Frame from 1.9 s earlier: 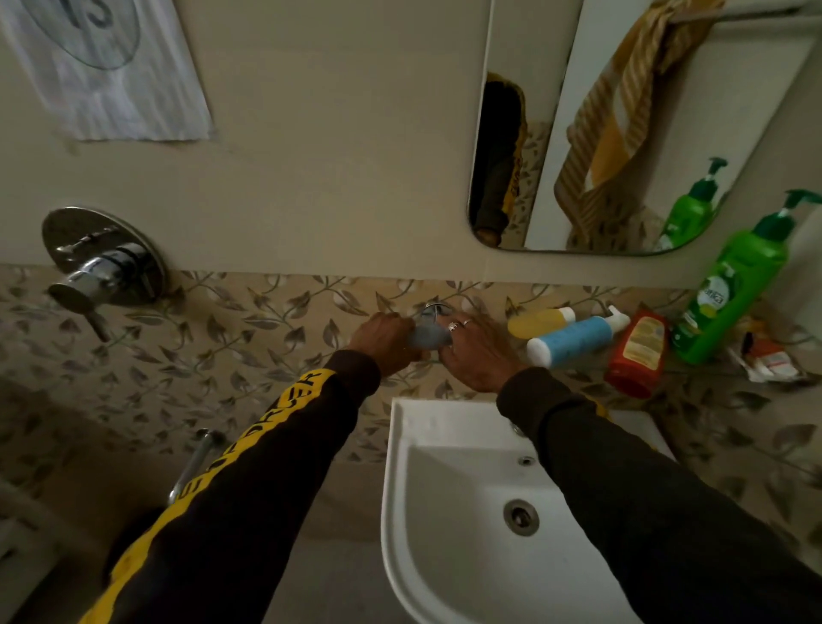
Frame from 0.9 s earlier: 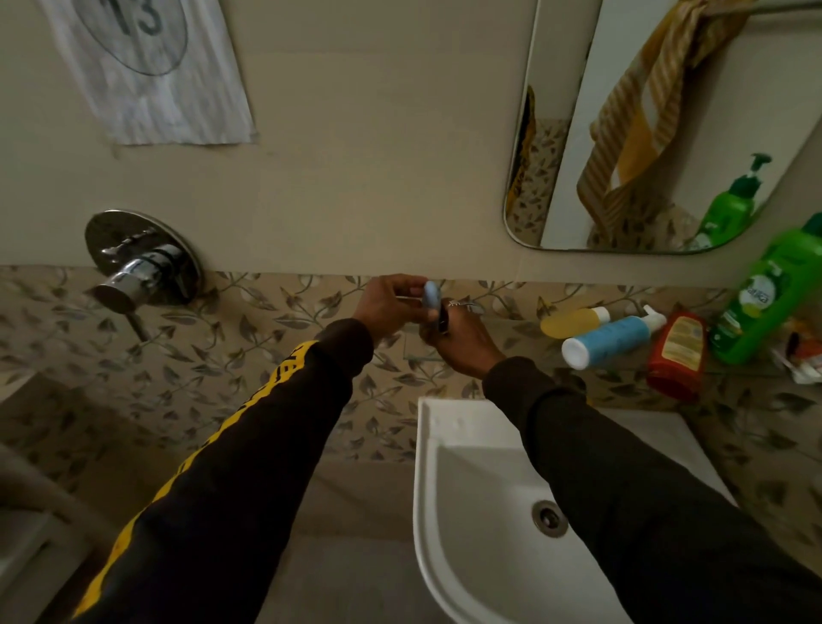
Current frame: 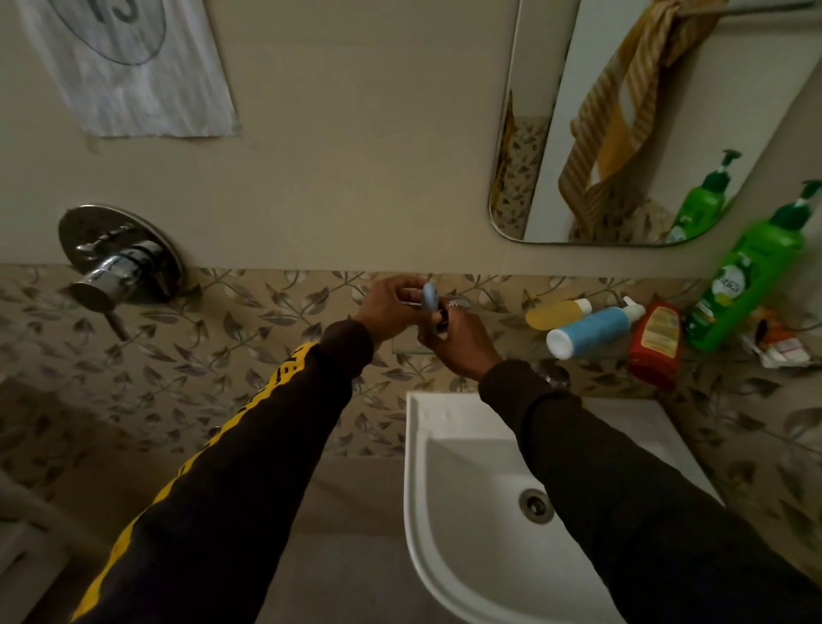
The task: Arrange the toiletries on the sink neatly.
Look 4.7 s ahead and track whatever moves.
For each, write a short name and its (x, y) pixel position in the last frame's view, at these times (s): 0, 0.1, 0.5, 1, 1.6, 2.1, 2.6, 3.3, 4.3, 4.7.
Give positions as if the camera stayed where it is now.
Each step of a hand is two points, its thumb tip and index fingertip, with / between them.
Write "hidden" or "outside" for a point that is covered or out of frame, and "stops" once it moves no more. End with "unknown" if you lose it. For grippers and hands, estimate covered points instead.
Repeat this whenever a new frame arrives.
small gray-blue tube: (432, 305) (432, 305) (441, 327) stops
yellow tube with white cap: (556, 314) (556, 314) (556, 314) (556, 314) (556, 314) (554, 313) (551, 314) (546, 306) (516, 286) (501, 290)
left hand: (436, 322)/(428, 292) (436, 323)/(427, 293) (435, 287)/(417, 267) (512, 264)/(505, 246) (551, 301)/(536, 284) (533, 308)/(526, 304) (537, 340)/(533, 313) (525, 321)/(519, 298) (501, 280)/(494, 259) (505, 269)/(491, 251)
right hand: (420, 331)/(426, 313) (420, 334)/(427, 313) (436, 331)/(464, 283) (536, 305)/(558, 266) (603, 291)/(596, 300) (589, 293)/(592, 307) (587, 290)/(588, 307) (583, 288)/(595, 309) (523, 312)/(532, 290) (498, 313)/(501, 295)

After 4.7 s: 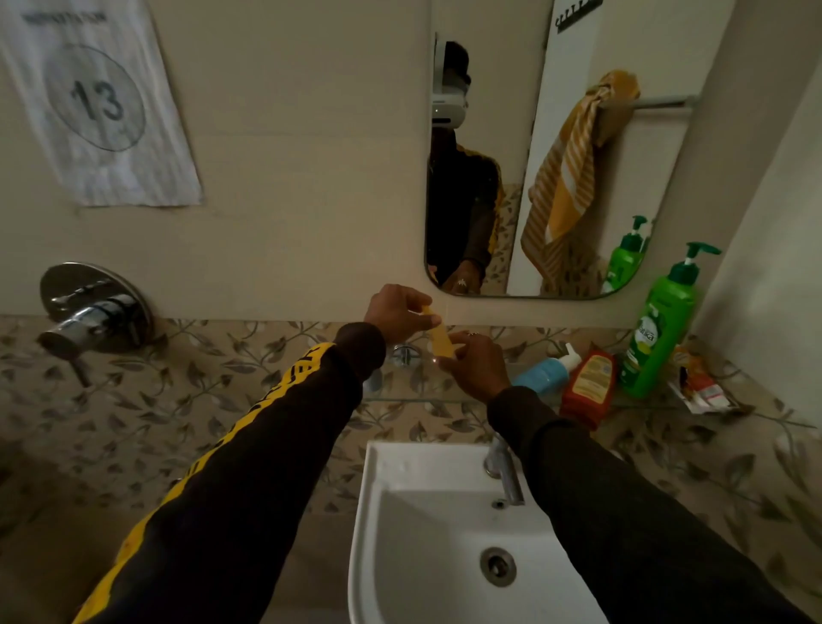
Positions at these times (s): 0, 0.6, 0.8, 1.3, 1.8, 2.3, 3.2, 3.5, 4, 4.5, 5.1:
yellow tube with white cap: (439, 338) (426, 358) (422, 359) (422, 358) (420, 358) (421, 362) (422, 365) (428, 354) stops
left hand: (437, 319)/(427, 302) (433, 336)/(425, 320) (429, 339)/(423, 323) (426, 342)/(423, 324) (425, 341)/(423, 325) (427, 345)/(426, 327) (428, 351)/(427, 333) (439, 332)/(433, 312) (501, 330)/(493, 316) (535, 376)/(521, 364) (543, 403)/(518, 384)
right hand: (436, 359)/(441, 343) (417, 378)/(427, 378) (414, 380)/(424, 382) (412, 379)/(423, 382) (408, 382)/(426, 374) (411, 383)/(431, 363) (415, 386)/(432, 366) (429, 385)/(445, 350) (533, 346)/(543, 328) (565, 359)/(561, 362) (557, 367)/(553, 360)

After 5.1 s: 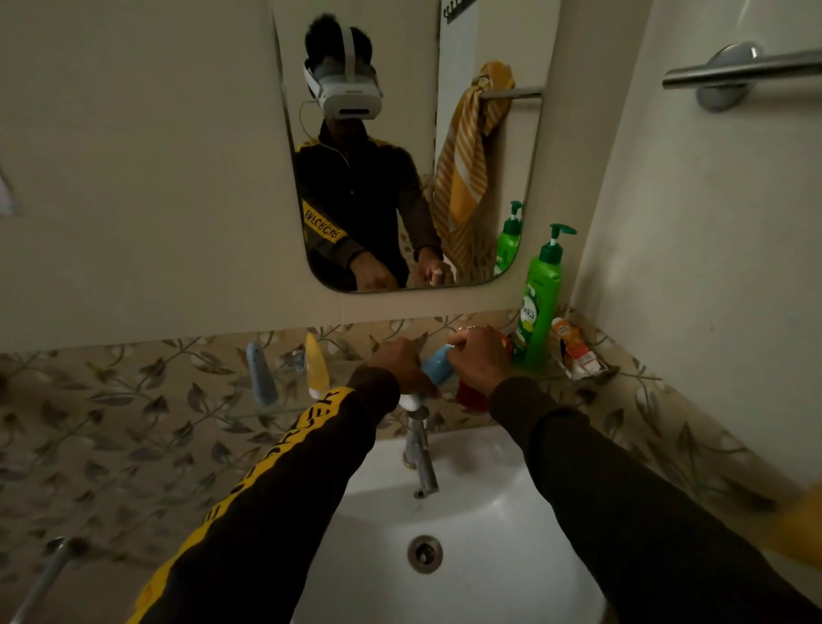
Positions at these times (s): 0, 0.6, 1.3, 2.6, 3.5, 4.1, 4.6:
blue bottle with white pump: (437, 368) (412, 332) (377, 338) (374, 346) (398, 336) stops
left hand: (441, 391)/(418, 376) (414, 360)/(402, 342) (397, 368)/(380, 361) (383, 375)/(377, 359) (379, 363)/(354, 333) (406, 368)/(393, 345) (467, 362)/(461, 339)
right hand: (451, 354)/(449, 347) (417, 319)/(427, 328) (373, 343)/(396, 319) (366, 356)/(388, 334) (406, 326)/(423, 327) (466, 340)/(463, 365) (506, 338)/(510, 343)

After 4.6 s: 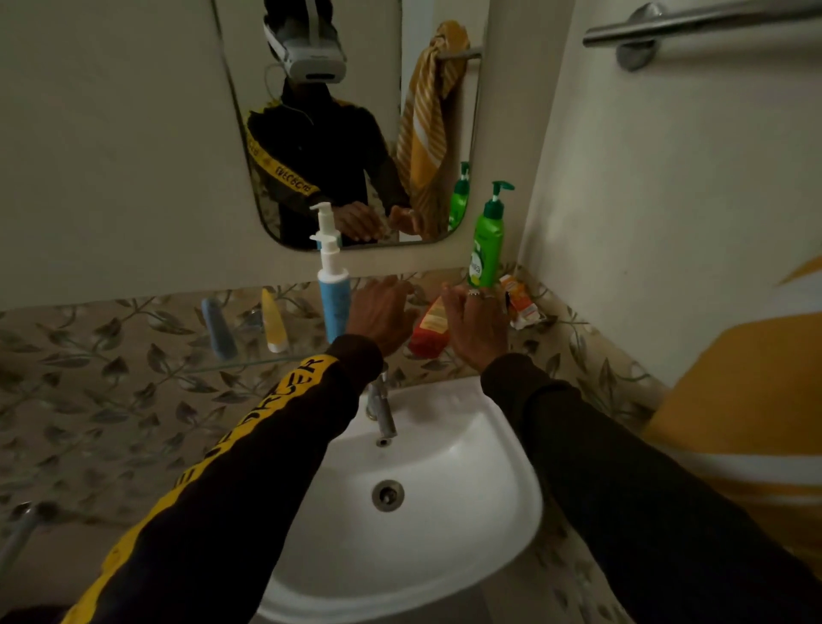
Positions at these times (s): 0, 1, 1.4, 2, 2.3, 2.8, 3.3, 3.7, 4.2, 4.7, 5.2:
red bottle: (432, 328) (442, 314) (439, 315) (429, 300) (431, 298) (420, 283) (417, 272) (417, 272) (411, 271) stops
left hand: (414, 311)/(409, 291) (449, 347)/(426, 324) (435, 355)/(421, 321) (425, 318)/(415, 296) (417, 303)/(413, 281) (413, 281)/(408, 257) (419, 251)/(409, 231) (419, 244)/(413, 230) (424, 246)/(412, 234) (418, 253)/(409, 238) (421, 258)/(397, 220)
right hand: (449, 288)/(456, 295) (459, 322)/(450, 313) (450, 329)/(438, 311) (448, 323)/(444, 302) (449, 317)/(449, 308) (435, 311)/(438, 307) (420, 304)/(427, 303) (414, 303)/(420, 303) (403, 306)/(411, 307) (398, 312)/(408, 310) (389, 321)/(411, 315)

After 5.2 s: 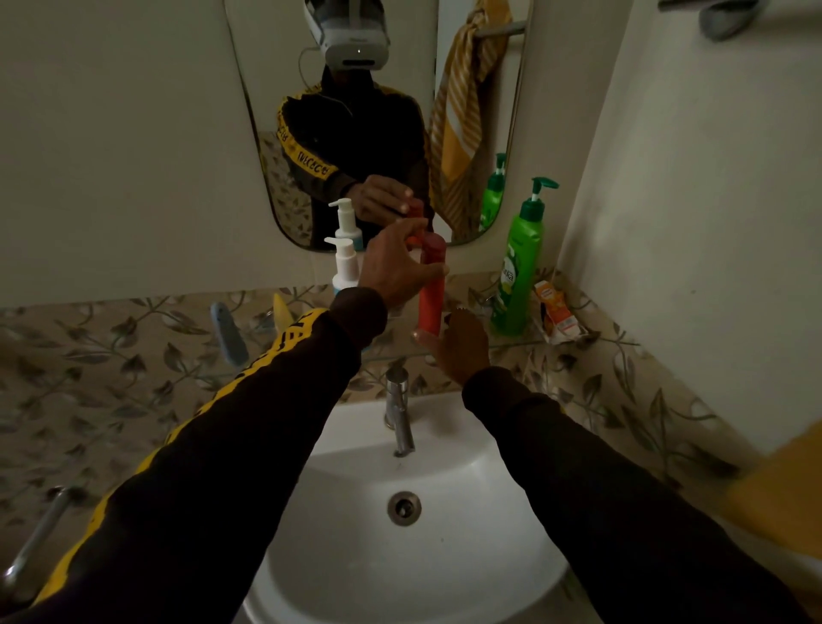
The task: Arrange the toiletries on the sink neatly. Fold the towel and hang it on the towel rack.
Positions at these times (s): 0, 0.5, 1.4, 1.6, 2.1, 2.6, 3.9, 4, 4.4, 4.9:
green pump bottle: (519, 265) (519, 265) (527, 265) (526, 264) (522, 265) (505, 266) (495, 263) stops
left hand: (447, 265)/(422, 221) (459, 238)/(451, 211) (491, 300)/(497, 279) (491, 298)/(501, 272) (491, 304)/(500, 275) (478, 306)/(494, 285) (482, 302)/(496, 280) (489, 300)/(499, 278) (462, 290)/(475, 236) (410, 262)/(388, 168)
right hand: (410, 332)/(435, 325) (500, 282)/(512, 274) (540, 281)/(538, 267) (538, 280)/(532, 270) (540, 283)/(529, 269) (523, 283)/(513, 276) (526, 285)/(537, 265) (531, 279)/(545, 260) (488, 264)/(535, 222) (439, 238)/(505, 159)

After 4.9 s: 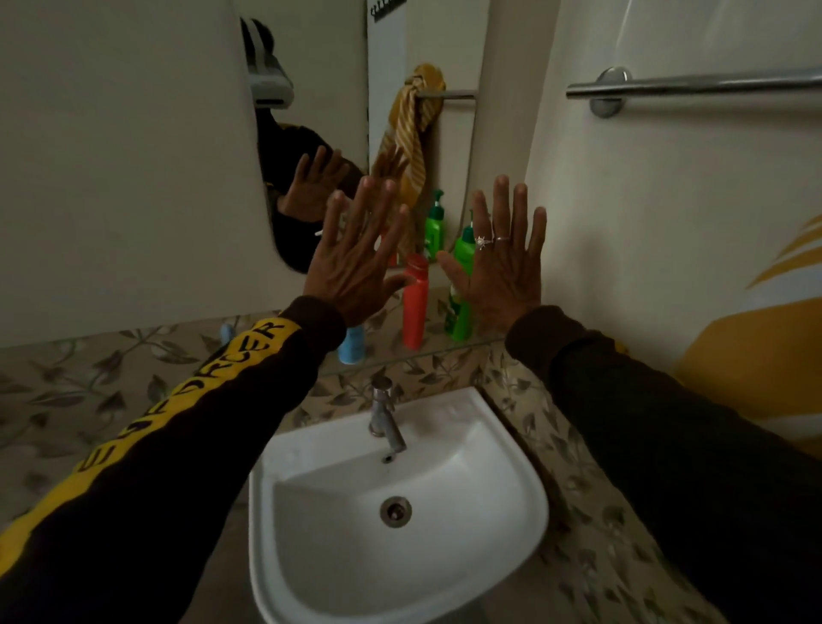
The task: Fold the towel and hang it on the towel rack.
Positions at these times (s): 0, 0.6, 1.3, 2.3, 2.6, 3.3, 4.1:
left hand: (418, 272)/(399, 201) (425, 335)/(405, 268) (426, 343)/(401, 277) (474, 287)/(453, 209) (487, 282)/(473, 200) (572, 295)/(565, 197) outside
right hand: (441, 252)/(483, 193) (434, 276)/(473, 219) (441, 284)/(480, 227) (498, 249)/(537, 177) (514, 241)/(559, 166) (617, 246)/(702, 151) outside

